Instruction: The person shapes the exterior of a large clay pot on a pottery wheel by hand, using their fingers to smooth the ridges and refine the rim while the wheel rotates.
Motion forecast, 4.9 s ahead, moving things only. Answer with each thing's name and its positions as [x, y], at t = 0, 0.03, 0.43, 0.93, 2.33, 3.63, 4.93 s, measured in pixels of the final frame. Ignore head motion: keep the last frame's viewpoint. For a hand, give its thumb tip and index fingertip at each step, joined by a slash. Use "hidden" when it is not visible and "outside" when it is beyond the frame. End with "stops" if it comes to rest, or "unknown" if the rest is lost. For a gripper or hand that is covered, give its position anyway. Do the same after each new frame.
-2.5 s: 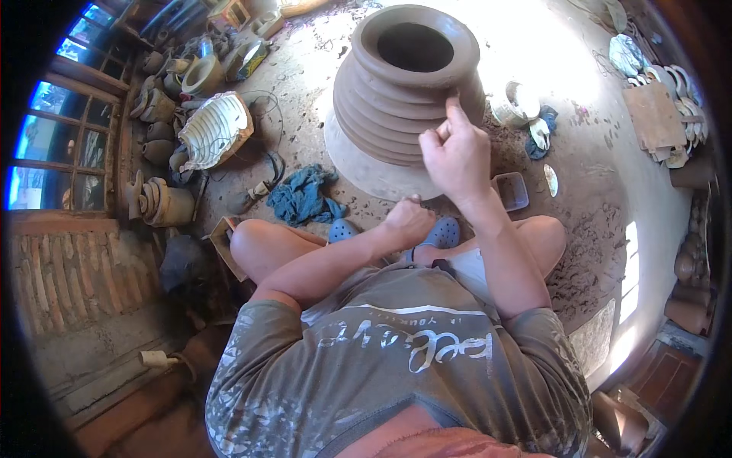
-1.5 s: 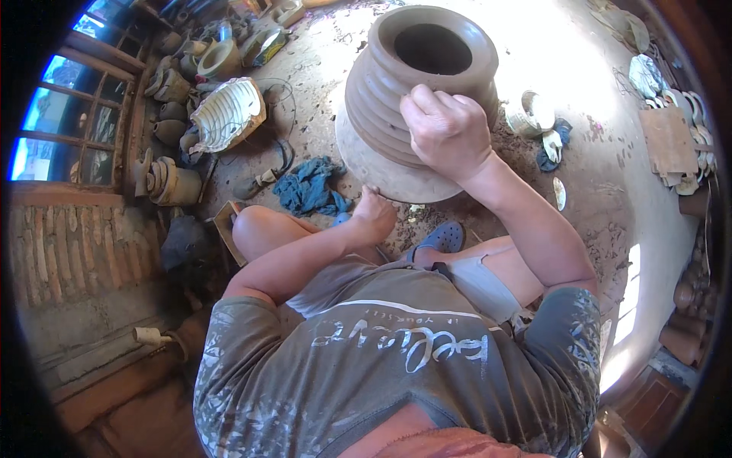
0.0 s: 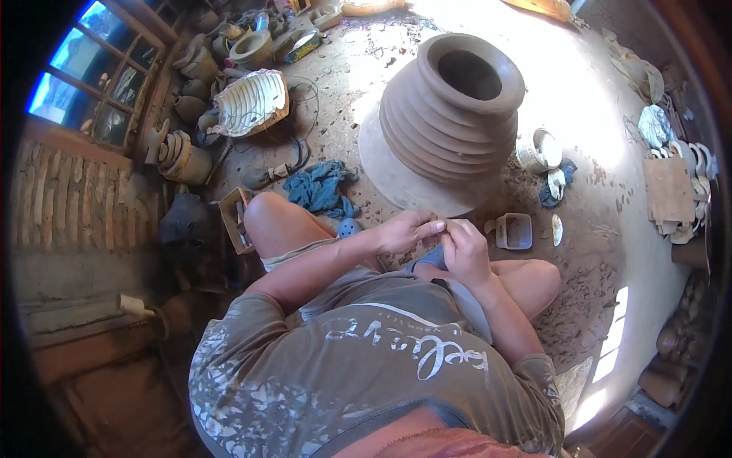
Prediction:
large ribbed clay pot: [451, 109] [451, 109] [451, 109] [450, 107] [445, 108] [450, 111] [435, 106]
round pottery wheel head: [409, 183] [409, 183] [409, 183] [412, 183] [411, 189] [442, 183] [442, 183]
left hand: [444, 224]/[438, 237] [444, 222]/[440, 235] [422, 195]/[425, 207] [421, 233]/[423, 211] [416, 242]/[402, 210] [462, 94]/[462, 52] [435, 103]/[419, 60]
right hand: [441, 234]/[441, 220] [443, 233]/[443, 220] [452, 227]/[456, 218] [473, 209]/[473, 204] [463, 208]/[460, 199] [551, 313]/[561, 314] [487, 281]/[488, 274]

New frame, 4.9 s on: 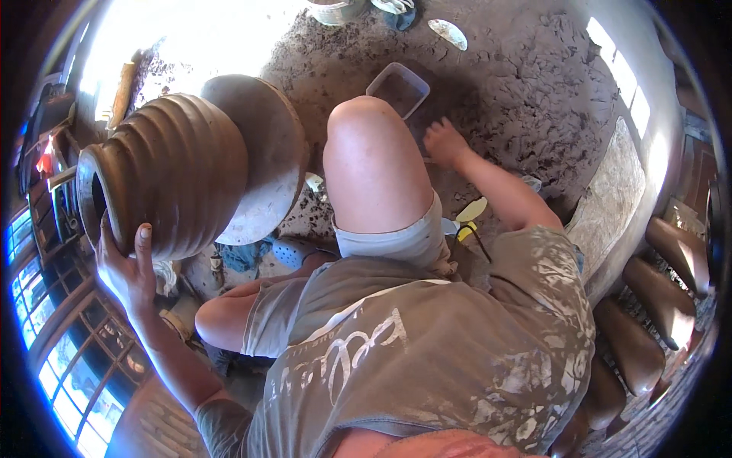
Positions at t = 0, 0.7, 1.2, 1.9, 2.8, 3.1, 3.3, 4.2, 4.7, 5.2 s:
small lump of clay: hidden hidden hidden hidden [449, 106] [305, 246] [260, 268] [173, 266] [268, 251] [274, 255]
left hand: [142, 221]/[109, 212] [138, 233]/[106, 221] [149, 235]/[113, 218] [149, 237]/[113, 220] [334, 252]/[262, 165] [263, 251]/[264, 226] [219, 289]/[239, 269] [178, 269]/[166, 249] [248, 250]/[289, 258] [257, 255]/[280, 239]
right hand: [433, 150]/[430, 142] [470, 111]/[469, 104] [471, 111]/[471, 104] [471, 113]/[472, 111] [470, 147]/[467, 113] [316, 246]/[295, 216] [278, 253]/[264, 236] [327, 213]/[313, 194] [278, 253]/[261, 247] [283, 262]/[261, 237]

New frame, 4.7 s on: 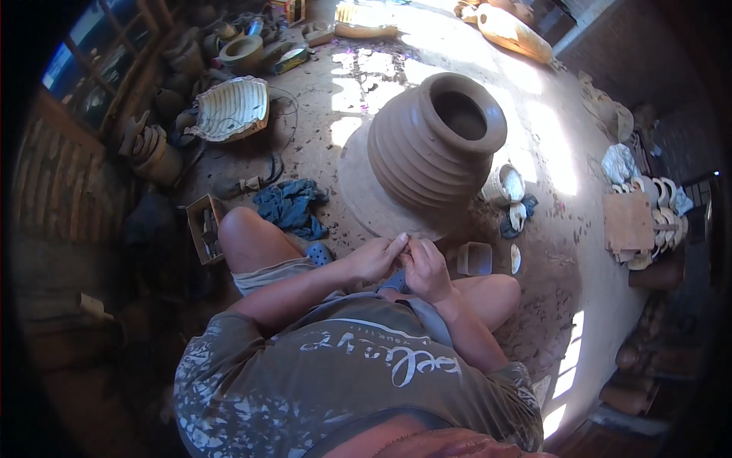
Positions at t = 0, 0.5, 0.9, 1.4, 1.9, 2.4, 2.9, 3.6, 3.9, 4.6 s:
small lump of clay: [403, 248] [403, 255] [407, 264] [405, 262] [410, 260] [412, 251] [412, 254] [452, 74] [456, 74] [470, 81]
left hand: [408, 234]/[397, 267] [403, 243]/[407, 253] [412, 257]/[402, 263] [410, 249]/[411, 262] [412, 248]/[411, 265] [421, 246]/[416, 256] [423, 241]/[417, 264] [460, 85]/[437, 73] [463, 84]/[443, 75] [472, 90]/[462, 77]
right hand: [402, 257]/[405, 242] [408, 265]/[417, 239] [406, 275]/[410, 265] [402, 262]/[405, 255] [403, 269]/[410, 247] [412, 263]/[415, 251] [418, 265]/[423, 253] [463, 164]/[468, 157] [452, 146]/[455, 139] [444, 136]/[447, 133]

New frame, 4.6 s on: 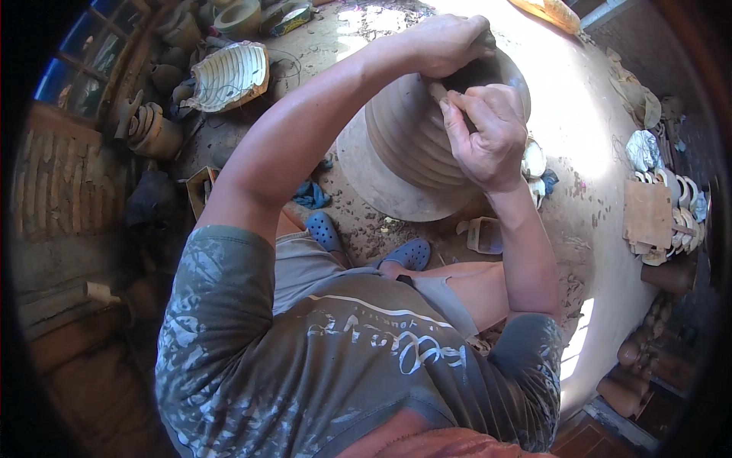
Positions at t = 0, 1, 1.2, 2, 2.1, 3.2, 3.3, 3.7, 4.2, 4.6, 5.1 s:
large ribbed clay pot: [435, 120] [442, 112] [443, 106] [449, 110] [453, 104] [444, 105] [441, 106] [444, 112] [438, 114] [437, 119] [443, 119]
small lump of clay: [486, 40] [455, 28] [459, 30] [460, 48] [453, 43] [460, 37] [463, 32] [460, 22] [476, 29] [485, 34] [482, 35]
left hand: [489, 51]/[477, 35] [473, 40]/[451, 23] [472, 48]/[466, 28] [482, 56]/[452, 50] [475, 49]/[453, 47] [473, 50]/[458, 36] [471, 47]/[458, 30] [464, 27]/[448, 21] [485, 40]/[465, 31] [493, 47]/[483, 32] [493, 45]/[485, 37]
right hand: [451, 105]/[455, 101] [504, 147]/[521, 111] [495, 150]/[519, 101] [442, 163]/[478, 111] [428, 159]/[440, 126] [447, 159]/[439, 123] [454, 169]/[451, 155] [483, 161]/[490, 154] [451, 116]/[454, 120] [454, 117]/[459, 126] [502, 137]/[504, 131]

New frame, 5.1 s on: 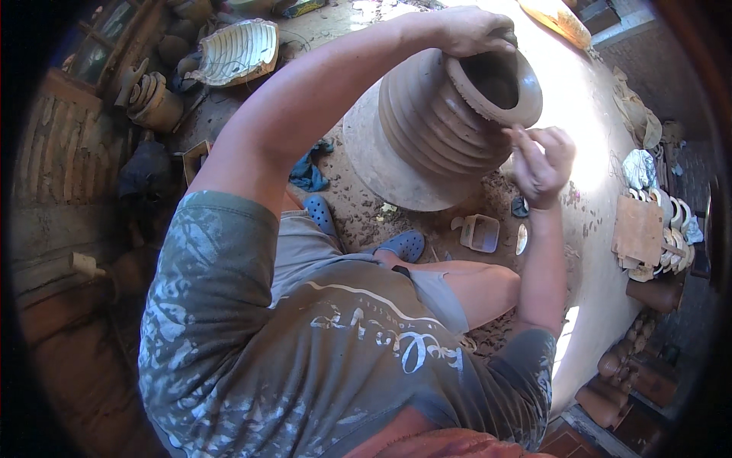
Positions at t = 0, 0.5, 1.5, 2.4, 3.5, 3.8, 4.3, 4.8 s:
small lump of clay: [503, 38] [499, 25] [463, 24] [485, 41] [437, 179] [442, 182] [465, 5] [478, 21]
left hand: [513, 48]/[505, 40] [514, 38]/[502, 27] [477, 20]/[480, 22] [498, 59]/[478, 38] [446, 175]/[433, 183] [449, 173]/[433, 181] [487, 11]/outside [487, 27]/[465, 6]
right hand: [513, 135]/[517, 128] [503, 131]/[534, 126] [456, 33]/[456, 18] [470, 130]/[498, 112] [441, 200]/[453, 183] [451, 197]/[460, 189] [503, 163]/[508, 153] [496, 143]/[505, 134]

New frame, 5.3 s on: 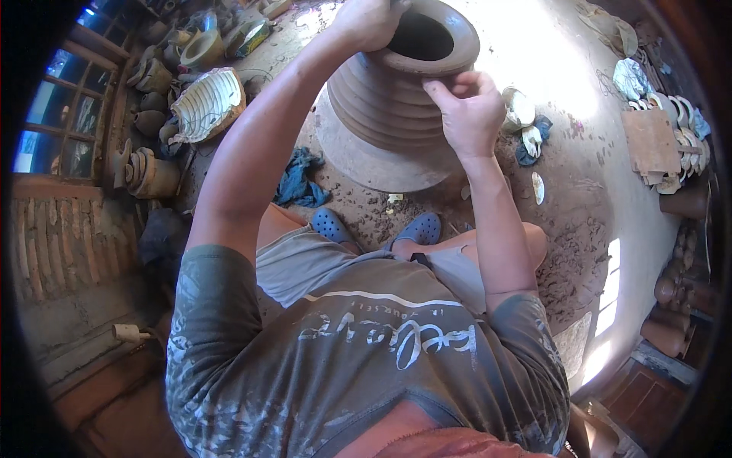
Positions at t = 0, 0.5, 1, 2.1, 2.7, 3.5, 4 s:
large ribbed clay pot: [400, 78] [400, 80] [409, 75] [417, 82] [409, 81] [425, 72] [425, 72]
small lump of clay: hidden hidden hidden [401, 3] [403, 3] [406, 133] [406, 166]
left hand: [405, 3]/outside [413, 0]/outside outside [413, 11]/outside [416, 10]/[385, 0] [420, 146]/[407, 148] [416, 170]/[415, 175]
right hand: [428, 84]/[457, 77] [422, 84]/[478, 51] [479, 60]/[483, 48] [377, 138]/[407, 91] [445, 104]/[454, 80] [414, 157]/[426, 124] [413, 183]/[417, 163]

